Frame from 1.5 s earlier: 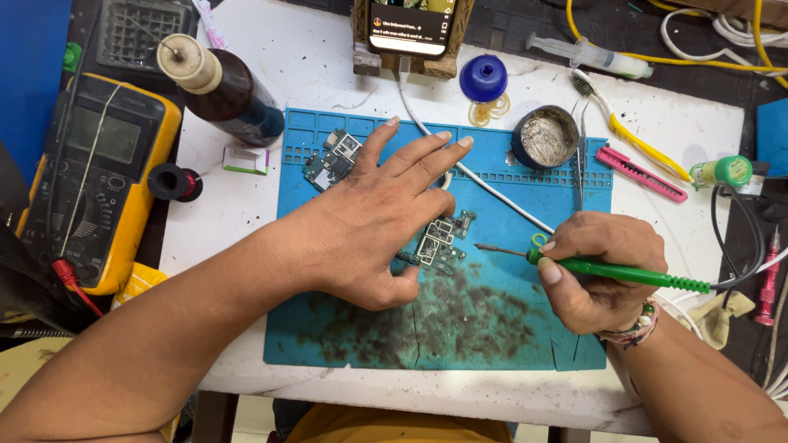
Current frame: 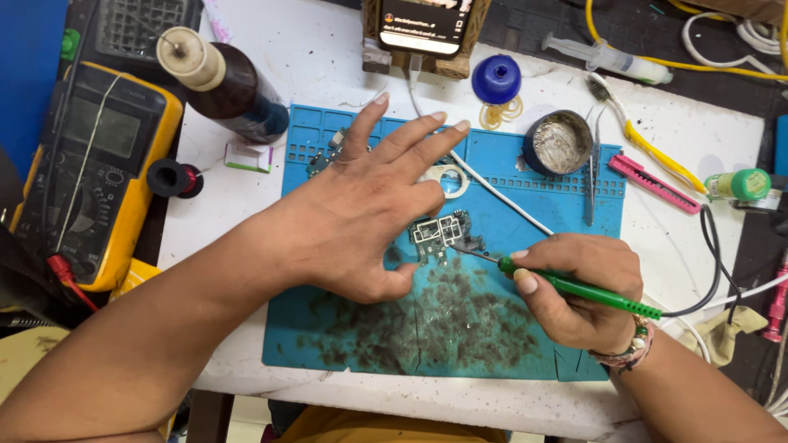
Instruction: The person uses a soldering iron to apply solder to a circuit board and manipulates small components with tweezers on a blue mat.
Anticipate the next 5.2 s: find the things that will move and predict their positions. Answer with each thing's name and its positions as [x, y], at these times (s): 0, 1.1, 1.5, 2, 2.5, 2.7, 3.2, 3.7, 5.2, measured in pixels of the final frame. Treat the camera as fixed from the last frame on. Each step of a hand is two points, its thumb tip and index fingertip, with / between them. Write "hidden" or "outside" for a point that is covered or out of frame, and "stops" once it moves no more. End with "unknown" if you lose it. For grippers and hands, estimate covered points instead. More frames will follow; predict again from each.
green soldering iron: [557, 282] [542, 293] [540, 292] [539, 291] stops
left hand: [404, 272]/[420, 209] [413, 271]/[415, 232] stops
right hand: [523, 269]/[527, 259] [509, 279]/[517, 272] [505, 279]/[514, 271] stops

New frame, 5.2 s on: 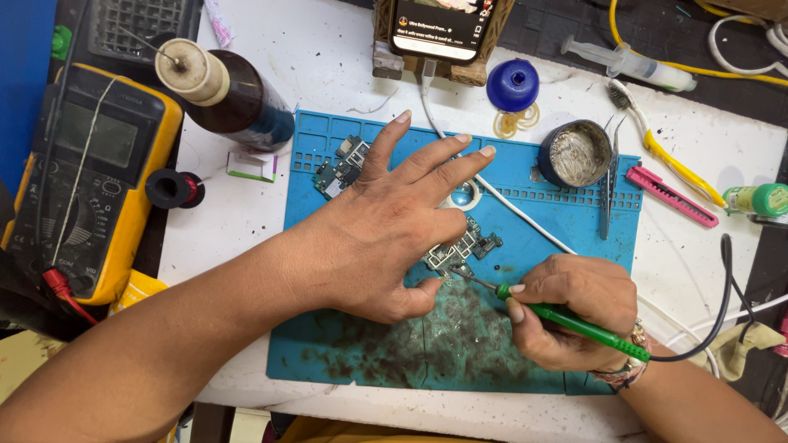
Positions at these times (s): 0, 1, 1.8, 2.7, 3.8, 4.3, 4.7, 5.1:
green soldering iron: [549, 314] [574, 313] [676, 212] [656, 204] [580, 313] [564, 312] stops
left hand: [427, 290]/[428, 249] [426, 289]/[461, 213] [426, 288]/[450, 212] stops
right hand: [516, 296]/[525, 292] [545, 293]/[550, 288] [650, 181]/[655, 183] [628, 176]/[634, 172] [543, 290]/[554, 284] [527, 297]/[533, 291] stops

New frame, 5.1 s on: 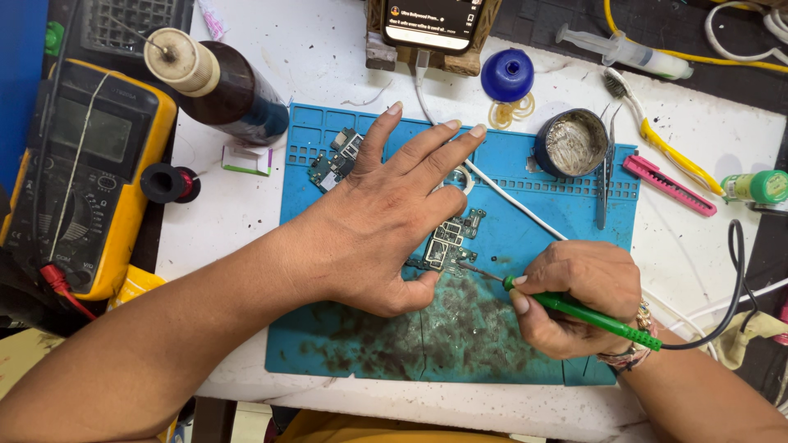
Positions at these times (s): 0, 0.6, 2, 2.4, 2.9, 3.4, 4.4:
green soldering iron: [558, 304] [558, 303] [552, 305] [552, 304] [568, 301] [597, 284] [578, 268]
right hand: [521, 289]/[526, 284] [521, 289]/[526, 285] [518, 291]/[521, 286] [516, 292]/[521, 286] [530, 281]/[538, 275] [559, 268]/[568, 259] [543, 258]/[551, 251]

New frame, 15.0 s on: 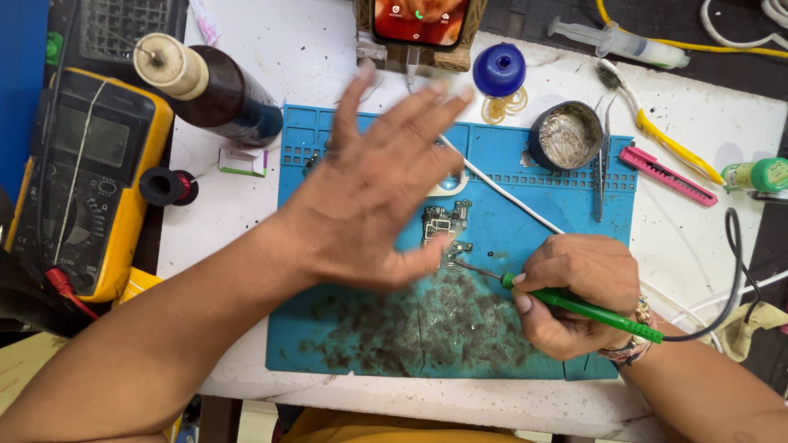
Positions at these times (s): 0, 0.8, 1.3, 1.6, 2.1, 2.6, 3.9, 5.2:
left hand: [444, 239]/[443, 164] [430, 158]/[403, 108] [421, 161]/[395, 106] [423, 160]/[399, 111] [424, 275]/[438, 197] [420, 279]/[440, 198] stops

